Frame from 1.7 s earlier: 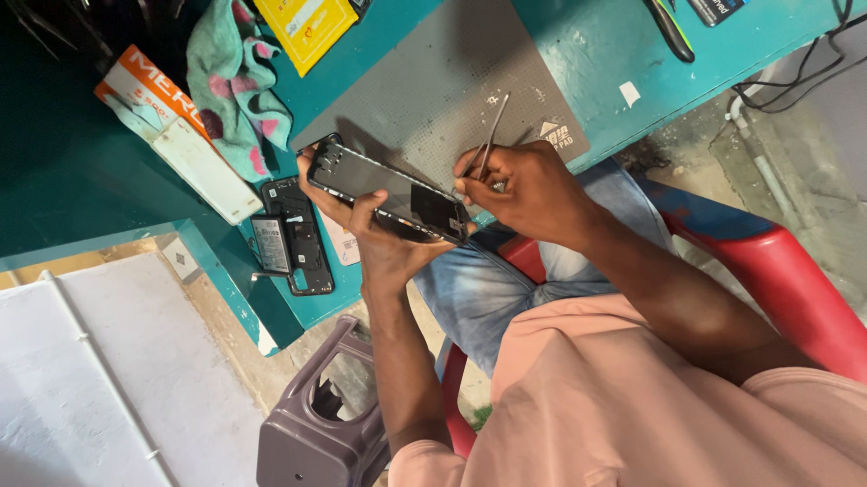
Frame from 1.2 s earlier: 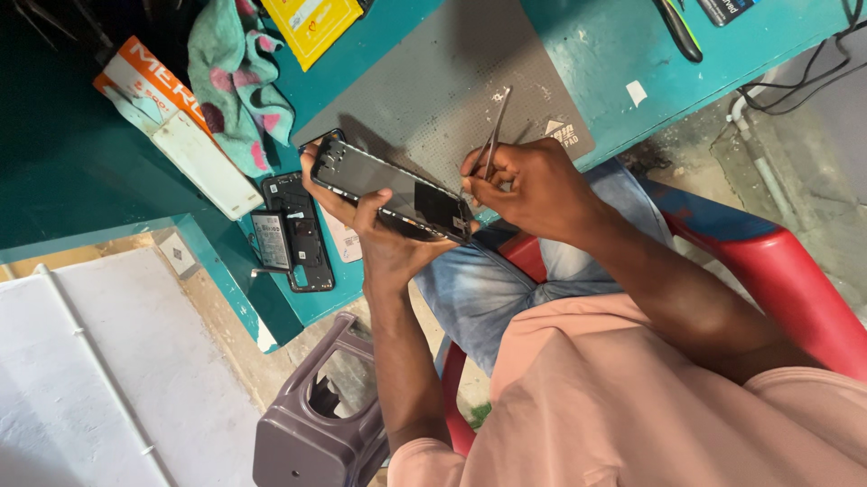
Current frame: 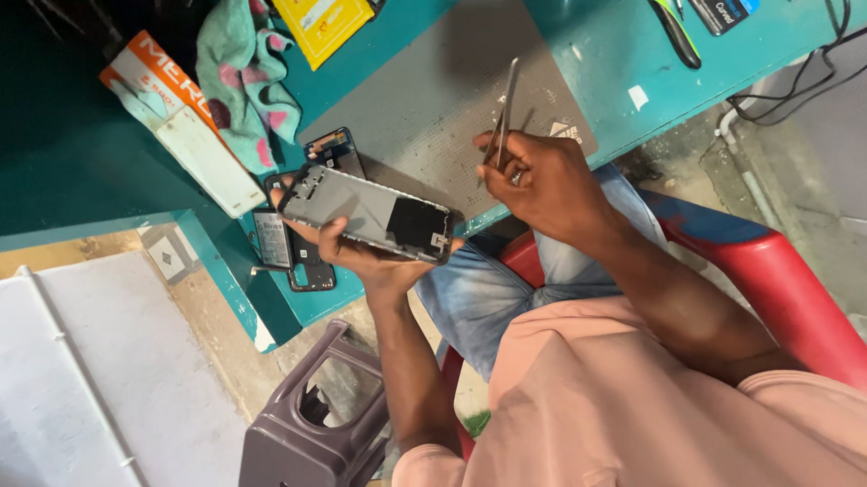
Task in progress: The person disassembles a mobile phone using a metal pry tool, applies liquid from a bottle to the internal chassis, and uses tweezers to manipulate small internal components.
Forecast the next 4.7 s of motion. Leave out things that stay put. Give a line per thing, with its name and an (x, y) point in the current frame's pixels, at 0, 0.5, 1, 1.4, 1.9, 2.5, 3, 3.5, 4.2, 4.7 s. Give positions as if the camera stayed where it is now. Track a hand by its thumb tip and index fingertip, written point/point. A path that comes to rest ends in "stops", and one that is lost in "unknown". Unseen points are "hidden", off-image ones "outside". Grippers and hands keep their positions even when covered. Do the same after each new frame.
phone chassis frame: (366, 214) (380, 225) (389, 230) (398, 224) (397, 225) (387, 282) (384, 294) (356, 308) (369, 305) (368, 252)
metal tweezers: (505, 115) (448, 127) (448, 127) (448, 127) (448, 127) (448, 127) (448, 127) (448, 127) (448, 127) (477, 93)
green and black toothbrush: (672, 30) (672, 30) outside (670, 32) (534, 244) (532, 266) (530, 276) (540, 258) (551, 247) (560, 150)
left hand: (459, 240)/(339, 223) (475, 259)/(352, 228) (480, 269)/(359, 232) (484, 273)/(373, 241) (493, 270)/(376, 239) (489, 324)/(352, 301) (480, 337)/(347, 307) (444, 343)/(323, 317) (447, 336)/(339, 316) (467, 283)/(333, 257)
right hand: (483, 176)/(482, 147) (482, 127)/(491, 104) (642, 5)/outside (692, 67)/(689, 50) (519, 252)/(496, 222) (529, 249)/(496, 244) (529, 264)/(499, 264) (527, 254)/(495, 251) (516, 232)/(482, 225) (525, 118)/(519, 101)

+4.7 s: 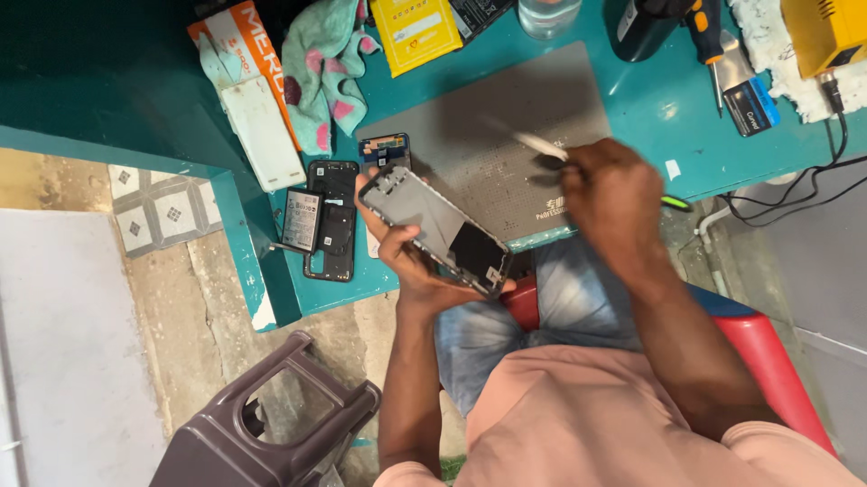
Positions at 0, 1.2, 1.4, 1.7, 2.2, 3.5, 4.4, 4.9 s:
phone chassis frame: (435, 230) (428, 173) (433, 174) (433, 180) (441, 183) (457, 199) (406, 212) (418, 199)
metal tweezers: (534, 141) (623, 101) stops
green and black toothbrush: (612, 184) (597, 175) (574, 175) (578, 180) (580, 186) (577, 209) (620, 204) (592, 192)
left hand: (509, 279)/(408, 224) (510, 224)/(406, 175) (511, 221)/(412, 174) (511, 226)/(407, 178) (516, 228)/(417, 175) (516, 252)/(436, 184) (495, 252)/(381, 218) (500, 254)/(390, 209)
right hand: (572, 165)/(572, 151) (552, 191)/(517, 167) (542, 200)/(500, 174) (540, 209)/(498, 182) (528, 191)/(504, 162) (517, 211)/(503, 181) (564, 222)/(523, 207) (551, 204)/(518, 183)

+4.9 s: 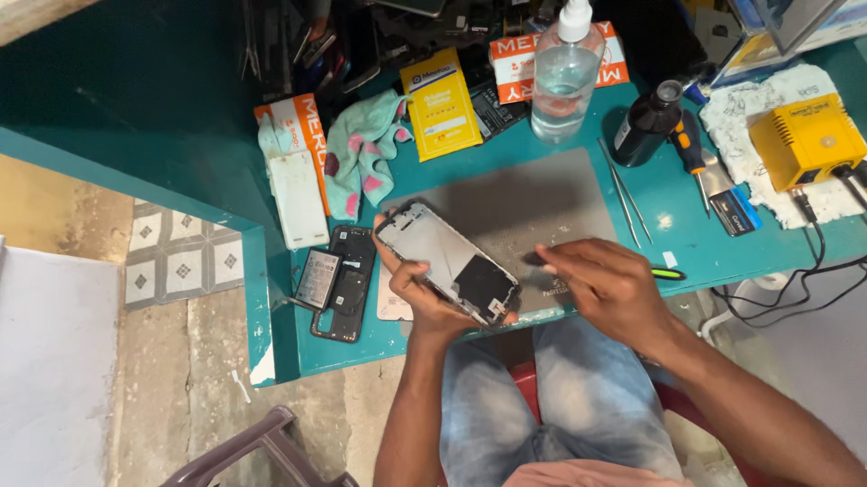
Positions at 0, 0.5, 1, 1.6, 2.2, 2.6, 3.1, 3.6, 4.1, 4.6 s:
phone chassis frame: (446, 261) (452, 265) (462, 267) (477, 260) (506, 246) (500, 250) (505, 240) (517, 270) (489, 311) (501, 298)
green and black toothbrush: (604, 266) (597, 251) (567, 199) (630, 221) stops
left hand: (517, 319)/(420, 267) (525, 315)/(429, 272) (537, 319)/(440, 271) (535, 295)/(464, 263) (528, 318)/(441, 226) (520, 324)/(436, 225) (440, 275)/(422, 244) (462, 329)/(454, 305) (483, 405)/(472, 243) (518, 380)/(464, 229)
right hand: (565, 277)/(537, 255) (574, 261)/(547, 220) (563, 236)/(561, 205) (524, 339)/(546, 220) (552, 318)/(566, 207) (542, 329)/(552, 219) (555, 291)/(586, 204) (553, 287)/(564, 209) (509, 287)/(481, 245) (515, 280)/(490, 226)

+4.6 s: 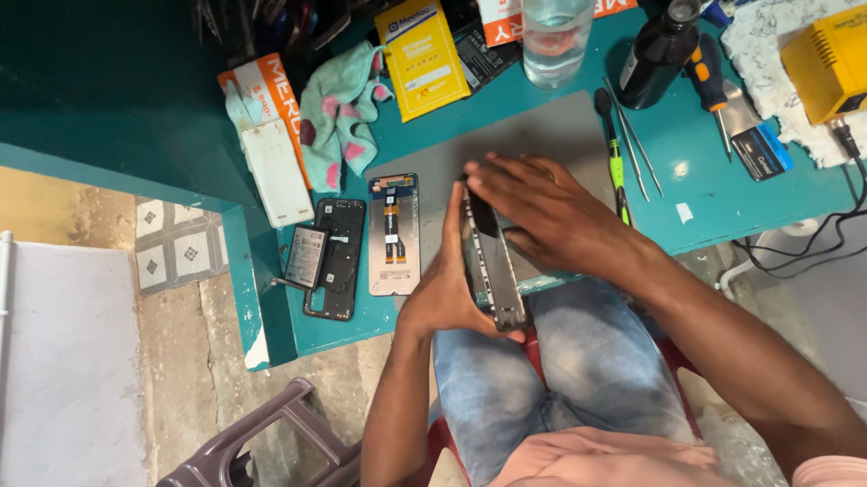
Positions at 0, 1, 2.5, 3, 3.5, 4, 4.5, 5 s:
phone chassis frame: (493, 257) (493, 248) (460, 271) (455, 281) (458, 284) stops
dark bottle with yellow label: (657, 57) (657, 57) (622, 109) (579, 157) (597, 140) (589, 162) stops
left hand: (516, 340)/(449, 186) (522, 326)/(461, 184) (472, 269)/(430, 194) (457, 363)/(433, 199) (472, 302)/(437, 205) (475, 303)/(440, 204) (481, 296)/(441, 207) (480, 295)/(440, 208)
right hand: (507, 237)/(474, 180) (540, 270)/(502, 236) (605, 140)/(630, 76) (580, 190)/(549, 159) (592, 175)/(560, 149) (582, 194)/(552, 171) (573, 184)/(546, 173) (568, 182)/(547, 174)

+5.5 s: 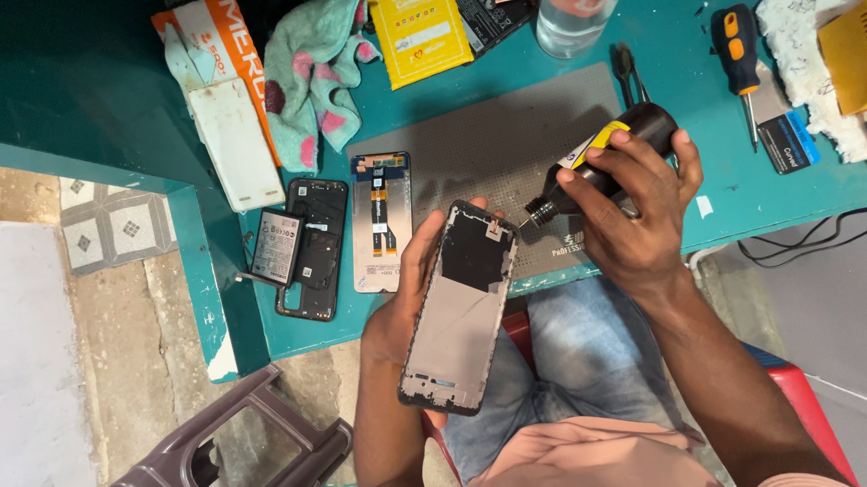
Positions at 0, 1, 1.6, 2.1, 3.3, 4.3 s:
phone chassis frame: (459, 306) (458, 303) (457, 302) (458, 301) (482, 288) (485, 290)
dark bottle with yellow label: (604, 161) (602, 163) (597, 167) (596, 169) (585, 169) (586, 164)
left hand: (481, 336)/(438, 213) (475, 331)/(436, 209) (450, 375)/(433, 206) (468, 349)/(435, 207) (492, 391)/(445, 203) (492, 398)/(448, 208)

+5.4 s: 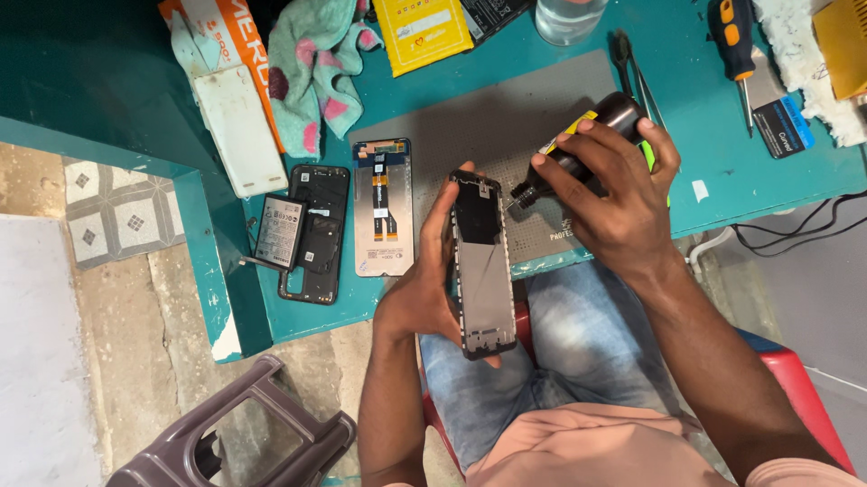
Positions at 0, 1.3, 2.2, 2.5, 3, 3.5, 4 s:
phone chassis frame: (482, 264) (479, 259) (475, 253) (475, 249) (474, 248) (467, 243) (461, 240)
dark bottle with yellow label: (580, 147) (576, 156) (571, 160) (568, 162) (566, 166) stops
left hand: (493, 370)/(447, 185) (497, 360)/(445, 180) (501, 344)/(434, 178) (505, 341)/(434, 179) (504, 342)/(432, 178) (506, 333)/(421, 174) (500, 328)/(411, 175)
right hand: (566, 181)/(538, 165) (553, 188)/(531, 175) (549, 189)/(528, 182) (546, 190)/(525, 184) (542, 193)/(522, 191) (541, 198)/(519, 195) (541, 200)/(517, 199)

